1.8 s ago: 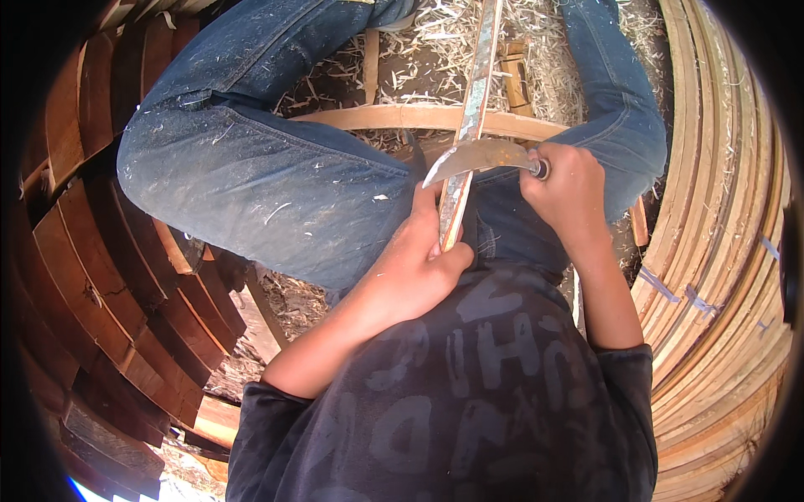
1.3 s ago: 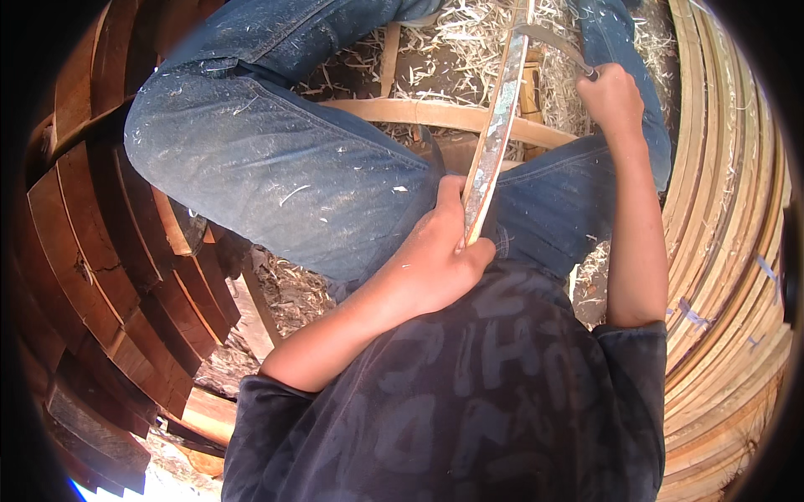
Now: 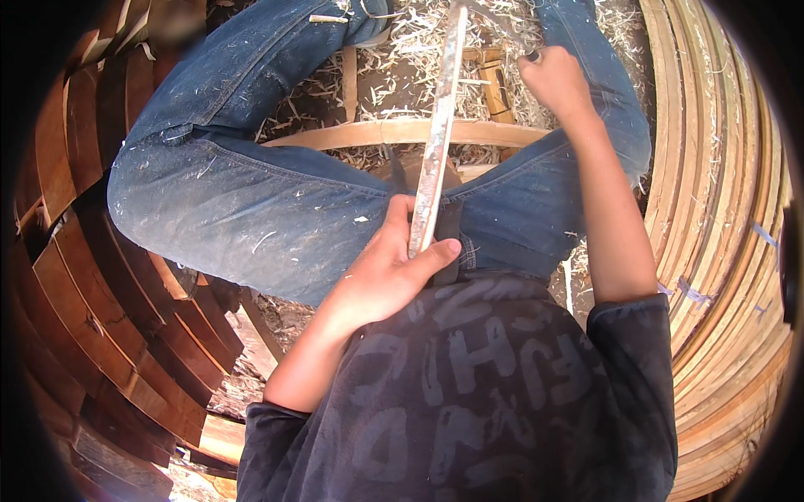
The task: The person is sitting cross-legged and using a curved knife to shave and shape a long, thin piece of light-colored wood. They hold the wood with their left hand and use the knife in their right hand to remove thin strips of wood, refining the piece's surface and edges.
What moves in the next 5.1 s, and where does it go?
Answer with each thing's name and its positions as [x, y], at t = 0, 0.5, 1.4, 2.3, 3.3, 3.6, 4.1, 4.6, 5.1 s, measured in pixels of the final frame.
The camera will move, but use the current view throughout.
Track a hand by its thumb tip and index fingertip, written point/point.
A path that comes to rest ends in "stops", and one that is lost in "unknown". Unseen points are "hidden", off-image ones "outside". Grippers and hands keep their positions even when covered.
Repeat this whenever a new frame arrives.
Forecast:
long pale wooden slat: [441, 123] [427, 139] [444, 135] [439, 125] [443, 133] [432, 130] [429, 128] [419, 131] [414, 136]
curved knife: [505, 28] [431, 162] [509, 70] [470, 136] [478, 67] [555, 49] [470, 63] [468, 47] [515, 69]
left hand: [449, 242]/[427, 213] [414, 252]/[436, 213] [445, 254]/[439, 203] [448, 234]/[443, 196] [436, 239]/[421, 192] [425, 236]/[411, 185] [426, 236]/[419, 191] [423, 236]/[417, 195] [429, 228]/[413, 194]
right hand: [521, 60]/[538, 68] [463, 180]/[475, 179] [539, 106]/[553, 111] [497, 148]/[503, 136] [514, 101]/[523, 98] [556, 81]/[564, 94] [497, 95]/[507, 97] [492, 88]/[500, 84] [498, 94]/[506, 115]

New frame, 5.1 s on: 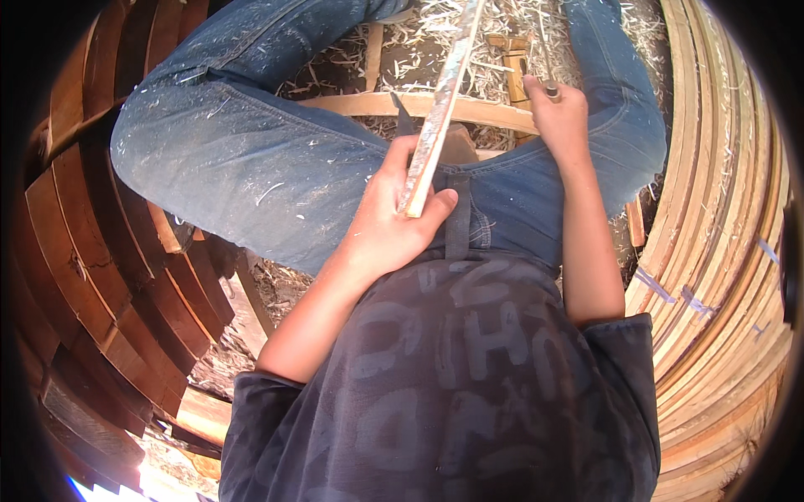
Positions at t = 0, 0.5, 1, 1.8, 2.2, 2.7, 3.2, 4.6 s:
long pale wooden slat: [445, 98] [438, 79] [455, 92] [445, 97] [427, 94] [422, 88] [418, 91] [397, 76]
curved knife: [545, 56] [464, 99] [470, 120] [486, 77] [456, 136] [451, 123] [471, 63] [490, 95]
left hand: [450, 193]/[436, 157] [421, 168]/[400, 123] [419, 186]/[411, 123] [424, 179]/[410, 122] [431, 163]/[405, 114] [427, 161]/[403, 116] [423, 159]/[398, 116] [319, 134]/[440, 164]
right hand: [526, 78]/[532, 101] [465, 128]/[482, 140] [496, 138]/[506, 131] [490, 106]/[495, 124] [457, 154]/[493, 158] [452, 136]/[513, 136] [469, 81]/[519, 102] [481, 112]/[489, 120]

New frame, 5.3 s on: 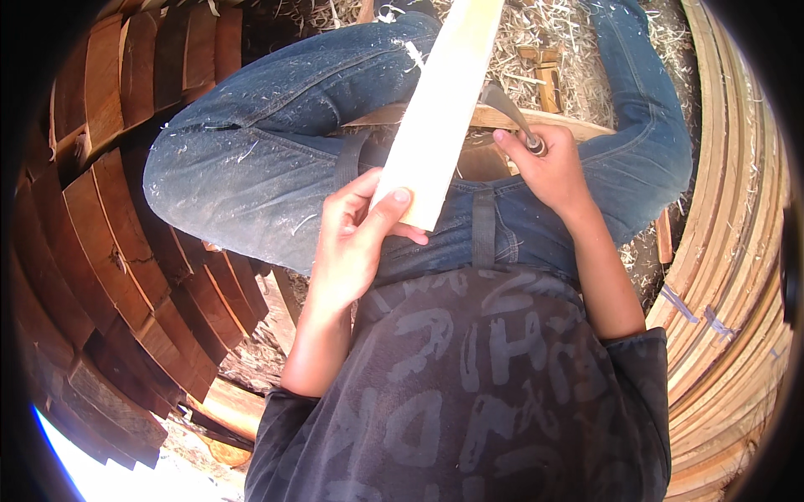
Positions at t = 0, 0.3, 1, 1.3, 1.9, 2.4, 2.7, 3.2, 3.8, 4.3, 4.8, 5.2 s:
long pale wooden slat: [443, 103] [483, 101] [514, 114] [521, 121] [507, 109] [511, 114] [503, 106] [495, 102] [491, 101] [483, 97] [481, 84] [463, 94]
curved knife: [510, 110] [512, 121] [498, 152] [515, 172] [552, 126] [538, 85] [546, 71] [507, 138] [522, 97] [629, 56] [525, 112] [487, 139]
left hand: [405, 190]/[422, 179] [450, 203]/[464, 176] [503, 267]/[526, 205] [513, 239]/[527, 212] [484, 174]/[520, 205] [515, 214]/[507, 223] [509, 188]/[496, 206] [499, 195]/[477, 179] [494, 186]/[469, 193] [488, 193]/[465, 206] [492, 183]/[464, 181] [461, 231]/[432, 197]
right hand: [496, 134]/[512, 155] [497, 144]/[509, 152] [527, 177]/[544, 185] [553, 184]/[558, 171] [563, 142]/[583, 152] [573, 123]/[585, 121] [568, 95]/[580, 96] [546, 152]/[551, 141] [551, 111]/[556, 102] [627, 81]/[638, 91] [518, 126]/[525, 131] [516, 145]/[521, 139]

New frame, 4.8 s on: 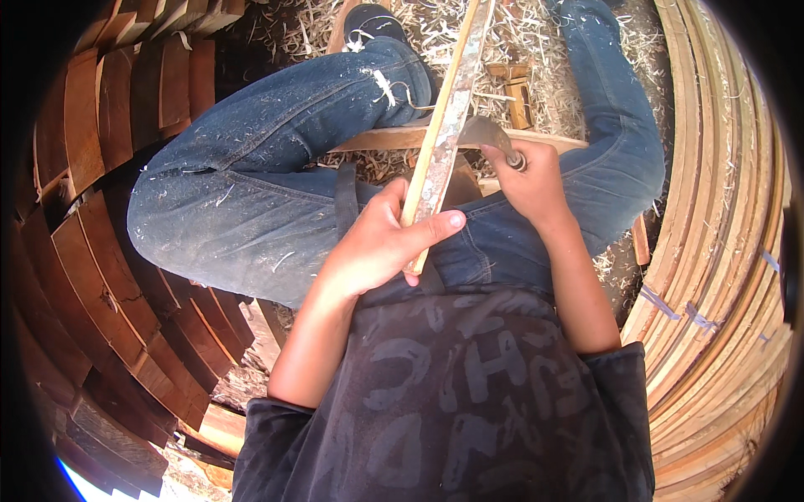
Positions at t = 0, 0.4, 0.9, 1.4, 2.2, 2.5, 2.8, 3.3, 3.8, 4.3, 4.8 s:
long pale wooden slat: [448, 115] [431, 126] [433, 130] [432, 135] [432, 139] [435, 144] [429, 144] [423, 147] [381, 130] [392, 124] [387, 132]
curved knife: [494, 136] [456, 165] [485, 110] [473, 98] [477, 92] [484, 71] [442, 148] [565, 54] [450, 117] [380, 170] [419, 103]
left hand: [459, 215]/[434, 211] [432, 261]/[403, 229] [432, 261]/[408, 232] [431, 261]/[412, 230] [418, 280]/[417, 235] [424, 291]/[422, 241] [412, 294]/[416, 236] [400, 311]/[394, 278] [311, 342]/[362, 304] [354, 298]/[366, 297] [365, 293]/[370, 294]
right hand: [486, 151]/[494, 154] [485, 169]/[490, 162] [511, 127]/[515, 117] [496, 130]/[501, 123] [506, 123]/[510, 111] [517, 100]/[521, 97] [490, 142]/[486, 127] [554, 87]/[560, 88] [457, 130]/[470, 133] [423, 173]/[434, 167] [457, 100]/[464, 100]

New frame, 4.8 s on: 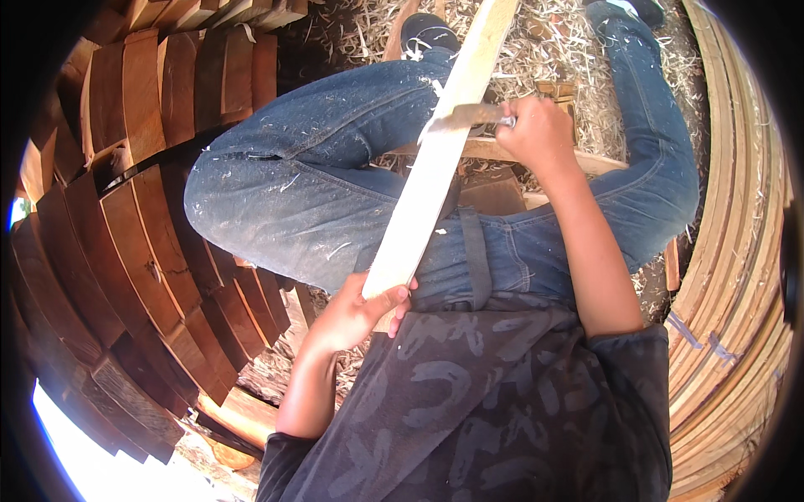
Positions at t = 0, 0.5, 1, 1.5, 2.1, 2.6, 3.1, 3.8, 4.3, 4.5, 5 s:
long pale wooden slat: [443, 141] [454, 137] [461, 132] [463, 126] [476, 101] [478, 112] [485, 112] [456, 75] [482, 100] [458, 109] [484, 100]
curved knife: [472, 114] [462, 143] [569, 59] [526, 30] [503, 45] [503, 85] [596, 49] [572, 102] [570, 120] [556, 98] [542, 94]
left hand: [410, 290]/[414, 292] [413, 292]/[419, 295] [415, 290]/[420, 295] [415, 288]/[420, 293] [413, 296]/[410, 287] [413, 302]/[405, 285] [409, 312]/[392, 292] [367, 282]/[332, 274] [386, 286]/[368, 278] [362, 270]/[350, 262] [413, 298]/[364, 242]
right hand: [508, 115]/[515, 115] [506, 143]/[509, 136] [570, 94]/[577, 98] [537, 68]/[546, 74] [533, 78]/[544, 80] [534, 98]/[537, 92] [593, 76]/[600, 82] [562, 131]/[554, 144] [554, 144]/[558, 163] [547, 108]/[542, 128] [499, 109]/[517, 115]

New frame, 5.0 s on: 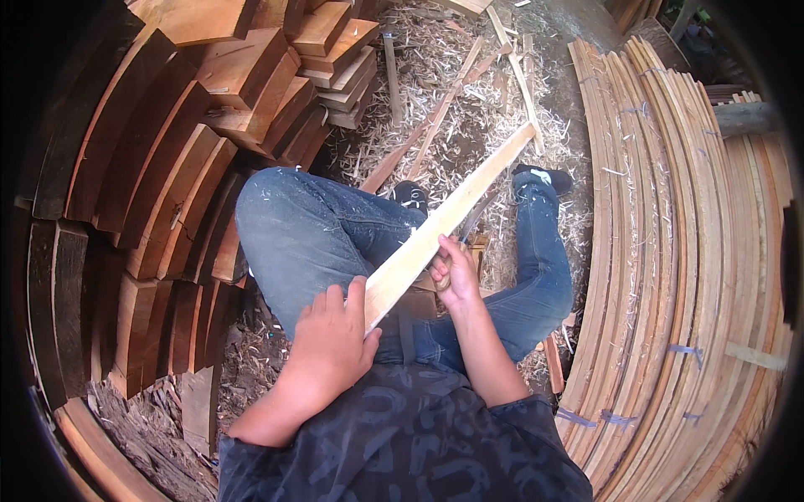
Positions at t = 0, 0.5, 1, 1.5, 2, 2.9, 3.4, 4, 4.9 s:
long pale wooden slat: [442, 223] [447, 233] [442, 237] [441, 252] [423, 270] [419, 268] [414, 268] [410, 265] [412, 262]
curved knife: [470, 231] [474, 233] [449, 269] [415, 319] [406, 330] [486, 246] [454, 251] [424, 279] [453, 238]
left hand: [375, 329]/[357, 280] [397, 305]/[395, 306] [377, 324]/[415, 322] [380, 341]/[416, 331] [360, 358]/[393, 356] [351, 341]/[374, 346] [352, 334]/[370, 339] [346, 329]/[366, 333] [349, 321]/[368, 327]
right hand: [442, 236]/[451, 242] [447, 253]/[458, 259] [452, 285]/[458, 300] [427, 328]/[454, 337] [418, 338]/[448, 343] [480, 262]/[493, 288] [447, 273]/[470, 285] [428, 290]/[455, 299] [454, 252]/[473, 270]

